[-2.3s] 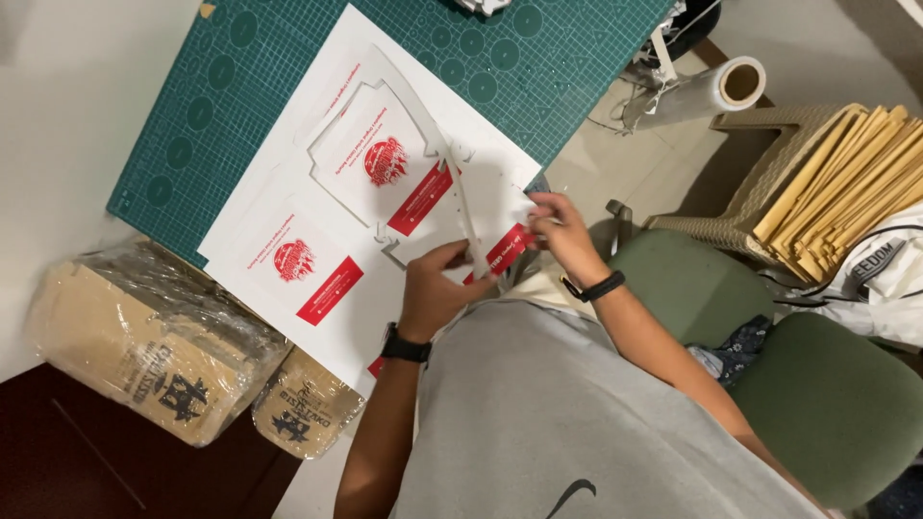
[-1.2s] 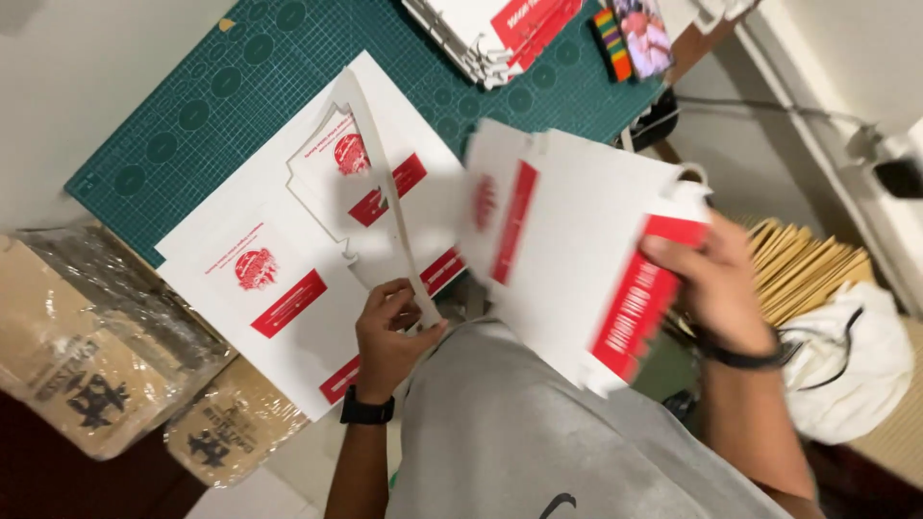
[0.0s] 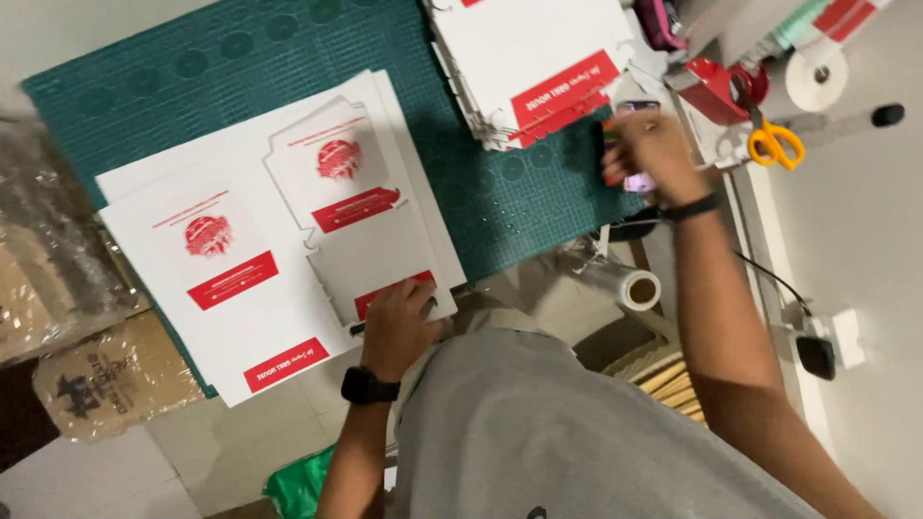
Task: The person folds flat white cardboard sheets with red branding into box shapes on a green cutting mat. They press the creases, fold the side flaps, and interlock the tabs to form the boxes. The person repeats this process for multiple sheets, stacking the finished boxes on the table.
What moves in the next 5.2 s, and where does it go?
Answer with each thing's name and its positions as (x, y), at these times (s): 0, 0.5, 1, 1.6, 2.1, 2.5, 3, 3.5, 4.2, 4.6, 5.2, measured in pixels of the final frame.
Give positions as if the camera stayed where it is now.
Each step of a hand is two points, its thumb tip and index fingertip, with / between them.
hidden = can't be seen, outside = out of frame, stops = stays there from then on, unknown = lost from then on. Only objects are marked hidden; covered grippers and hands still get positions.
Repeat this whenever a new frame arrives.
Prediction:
white cardboard sheet frame with two die-cut openings: (286, 252) (292, 251) (287, 250) (289, 247) (297, 248) stops
white die-cut box blanks with red branding: (238, 288) (247, 284) (241, 291) (244, 291) (259, 296) stops
left hand: (441, 317)/(434, 287) (456, 311)/(429, 265) (334, 374)/(335, 372) (299, 364)/(303, 368) (325, 361)/(329, 363) (323, 360)/(326, 366) (322, 359)/(325, 367) (322, 359)/(326, 365) (323, 359)/(327, 366) (325, 356)/(329, 362) (319, 363)/(321, 365)
right hand: (606, 121)/(602, 139) (462, 269)/(459, 235) (453, 301)/(446, 249) (474, 286)/(468, 261) (490, 278)/(466, 253) (482, 284)/(468, 259) (469, 291)/(458, 261) (465, 292)/(449, 253) (468, 280)/(456, 253) (472, 288)/(455, 253) (491, 278)/(473, 249)

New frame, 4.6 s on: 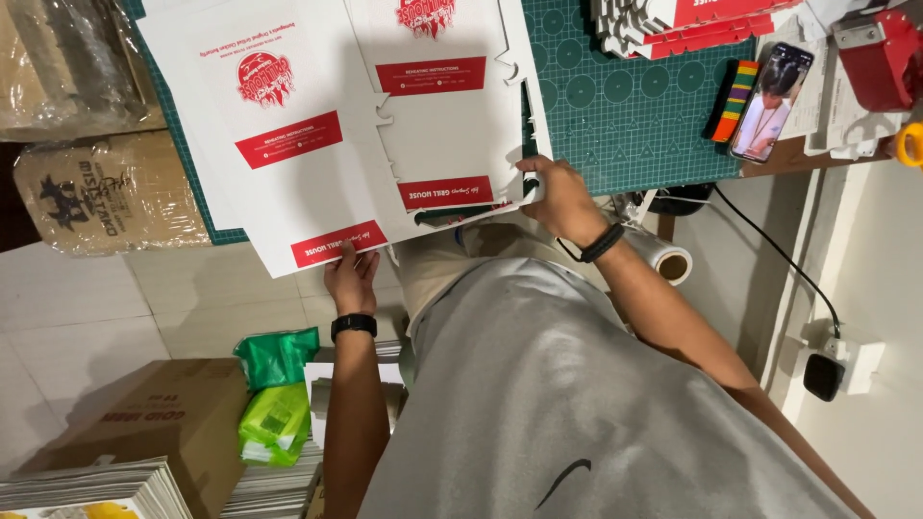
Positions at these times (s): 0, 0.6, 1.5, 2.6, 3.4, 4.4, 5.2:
left hand: (344, 239)/(346, 247) (335, 244)/(336, 247) (350, 243)/(356, 250) (371, 249)/(372, 253) (359, 235)/(381, 252) (224, 132)/(199, 119) (207, 80)/(208, 100)
right hand: (527, 212)/(520, 167) (544, 207)/(537, 170) (354, 238)/(300, 181) (340, 240)/(272, 178) (363, 228)/(283, 177) (380, 173)/(373, 153) (214, 101)/(233, 122)

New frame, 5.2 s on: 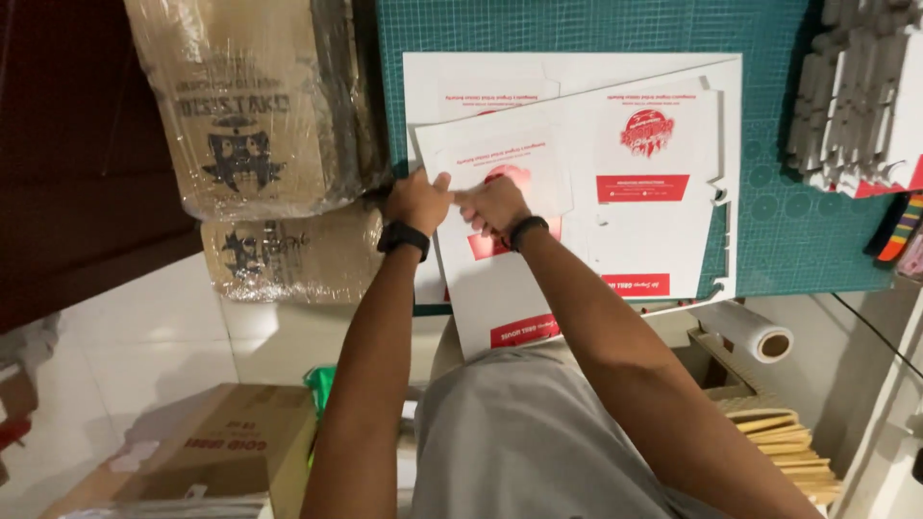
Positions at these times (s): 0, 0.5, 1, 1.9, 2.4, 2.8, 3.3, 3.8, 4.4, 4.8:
left hand: (449, 170)/(431, 181) (447, 152)/(432, 190) (452, 184)/(450, 193) (430, 198)/(437, 232) (453, 261)/(477, 278) (448, 314)/(430, 310) (468, 307)/(444, 302) (459, 309)/(433, 299) (479, 324)/(467, 327) (492, 320)/(475, 330)
right hand: (455, 191)/(466, 209) (455, 172)/(461, 202) (465, 173)/(464, 200) (466, 246)/(476, 254) (471, 250)/(481, 264) (480, 250)/(485, 266) (480, 309)/(496, 302) (476, 316)/(492, 295) (481, 316)/(496, 313) (484, 310)/(498, 315)

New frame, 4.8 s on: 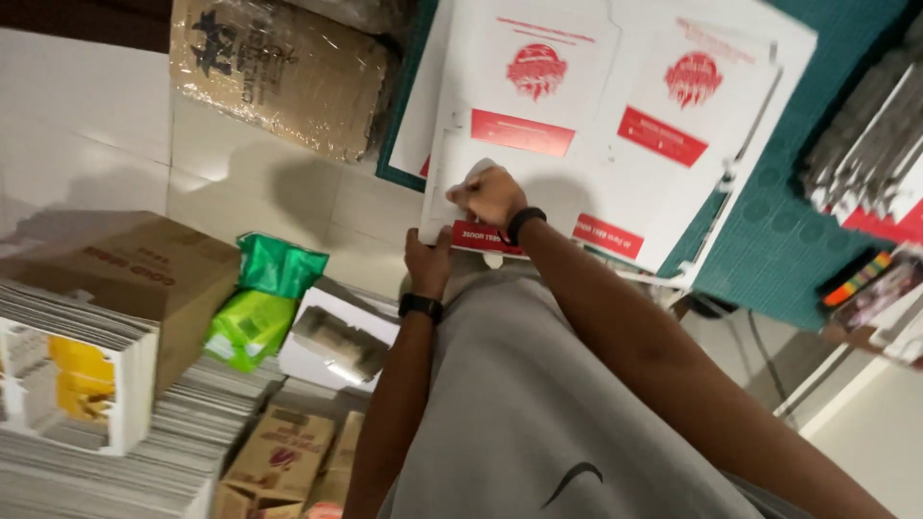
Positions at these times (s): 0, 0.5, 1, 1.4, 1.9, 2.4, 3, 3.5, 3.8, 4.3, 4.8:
white cardboard sheet frame with two die-cut openings: (598, 141) (598, 132) (596, 128) (602, 130) (597, 130) (595, 126) (592, 137) (613, 105) (616, 106) (649, 86) (621, 113)
white die-cut box blanks with red branding: (519, 140) (515, 118) (517, 111) (520, 113) (522, 118) (527, 112) (540, 103) (533, 107) (539, 102) (543, 111) (534, 111)
left hand: (451, 223)/(429, 231) (444, 202)/(435, 209) (431, 214)/(419, 218) (432, 199)/(417, 208) (432, 199)/(419, 214) (431, 201)/(407, 214) (581, 94)/(572, 28) (585, 87)/(569, 17) (562, 143)/(567, 46) (575, 147)/(561, 64) (573, 146)/(556, 61)
right hand: (449, 195)/(460, 209) (426, 199)/(451, 209) (423, 197)/(455, 204) (426, 202)/(458, 206) (441, 195)/(454, 207) (504, 157)/(502, 162) (616, 68)/(635, 86) (611, 104)/(619, 103) (653, 15)/(626, 39) (682, 84)/(640, 132) (651, 91)/(679, 89)

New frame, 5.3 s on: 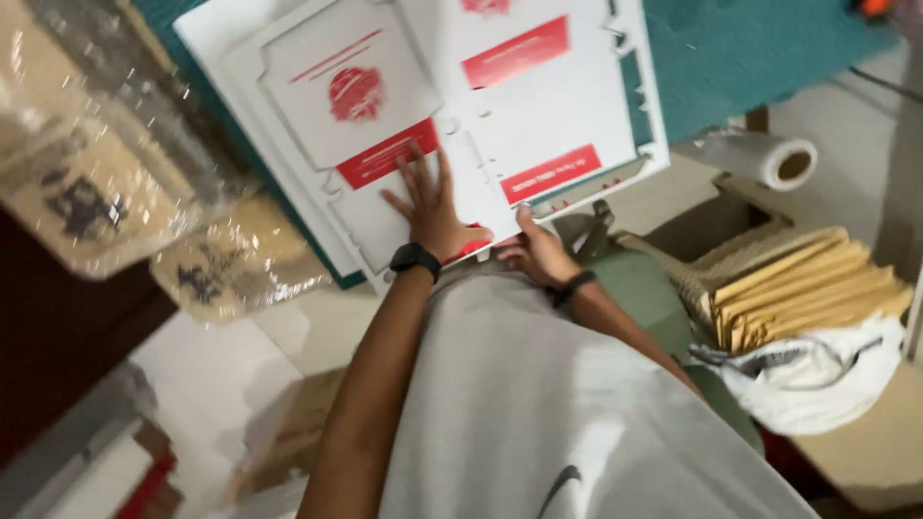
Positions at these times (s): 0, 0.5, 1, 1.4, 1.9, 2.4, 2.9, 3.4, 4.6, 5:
white cardboard sheet frame with two die-cut openings: (447, 115) (439, 104) (445, 101) (441, 100) (450, 116) (461, 120) (453, 112) (461, 117) (485, 112) (553, 122)
white die-cut box blanks with red branding: (389, 156) (409, 161) (413, 159) (413, 156) (399, 161) (409, 170) stops
left hand: (487, 238)/(439, 145) (488, 236)/(437, 143) (492, 237)/(436, 145) (497, 238)/(441, 145) (481, 234)/(439, 149) (410, 196)/(393, 147) (343, 209)/(324, 156) (323, 212)/(313, 158) (409, 253)/(404, 165) (493, 392)/(503, 277)
right hand: (522, 207)/(504, 231) (517, 206)/(492, 246) (512, 210)/(496, 237) (503, 206)/(508, 213) (498, 236)/(499, 255) (515, 215)/(511, 249) (513, 215)/(510, 236) (508, 219)/(503, 245) (631, 80)/(609, 25) (638, 66)/(628, 26)

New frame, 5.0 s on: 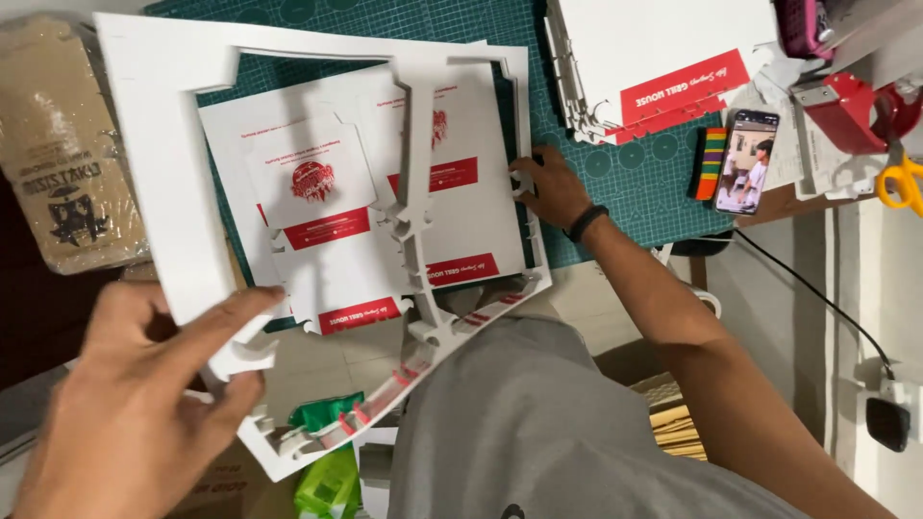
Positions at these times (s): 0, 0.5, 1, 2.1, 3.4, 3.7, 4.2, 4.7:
white cardboard sheet frame with two die-cut openings: (404, 219) (375, 226) (213, 336) outside outside outside outside outside
left hand: (244, 388)/(265, 298) (190, 347)/(214, 284) outside outside outside outside outside outside
right hand: (522, 198)/(513, 170) (545, 207)/(525, 171) (451, 158)/(404, 126) outside outside outside outside outside

